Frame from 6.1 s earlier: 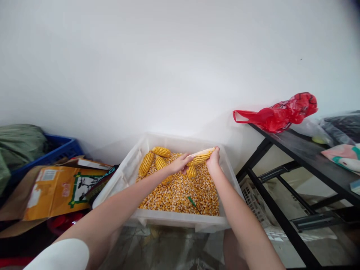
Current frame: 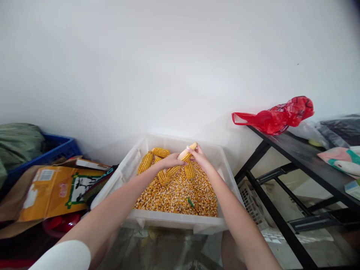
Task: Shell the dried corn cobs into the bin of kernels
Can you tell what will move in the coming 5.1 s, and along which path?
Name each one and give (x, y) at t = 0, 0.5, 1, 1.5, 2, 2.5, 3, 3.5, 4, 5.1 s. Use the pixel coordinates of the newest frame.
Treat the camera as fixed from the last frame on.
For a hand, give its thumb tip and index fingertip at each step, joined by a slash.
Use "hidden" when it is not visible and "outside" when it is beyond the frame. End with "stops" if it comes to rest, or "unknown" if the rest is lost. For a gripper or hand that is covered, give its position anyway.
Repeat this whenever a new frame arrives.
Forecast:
partly shelled corn cob: (183, 159) (181, 159) (182, 158) (183, 160) (179, 160) (181, 159) (182, 159) (183, 166) (186, 163) (194, 162)
right hand: (189, 152)/(191, 145) (188, 154)/(190, 143) (186, 151)/(192, 143) (188, 151)/(193, 147) (191, 150)/(190, 145) (188, 150)/(192, 146) (191, 147)/(192, 146) (195, 146)/(195, 149) (200, 145)/(199, 148) (211, 144)/(209, 149)

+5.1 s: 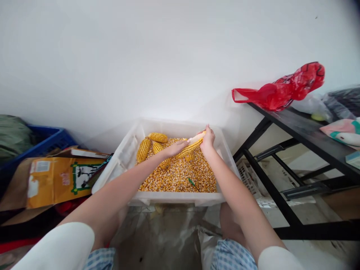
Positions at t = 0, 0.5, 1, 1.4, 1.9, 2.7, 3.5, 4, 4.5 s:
partly shelled corn cob: (191, 145) (192, 144) (194, 144) (195, 137) (169, 142) (178, 150) (173, 151) stops
left hand: (191, 143)/(193, 146) (187, 136)/(193, 148) (190, 143)/(192, 143) (181, 130)/(189, 137) (157, 118)/(169, 128) (172, 125)/(176, 133) (172, 128)/(176, 138) (174, 128)/(177, 136) (171, 127)/(174, 134)
right hand: (209, 125)/(206, 131) (209, 124)/(208, 130) (212, 127)/(209, 132) (216, 130)/(212, 132) (175, 132)/(174, 135) (177, 131)/(176, 135) (178, 131)/(175, 136) (180, 130)/(175, 134) (178, 130)/(173, 132)

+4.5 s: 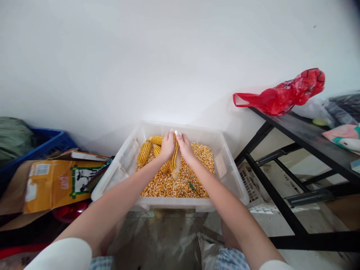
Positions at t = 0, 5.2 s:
partly shelled corn cob: (175, 155) (165, 143)
left hand: (172, 131)/(175, 138) (151, 122)/(157, 126)
right hand: (179, 134)/(175, 136) (174, 138)/(166, 144)

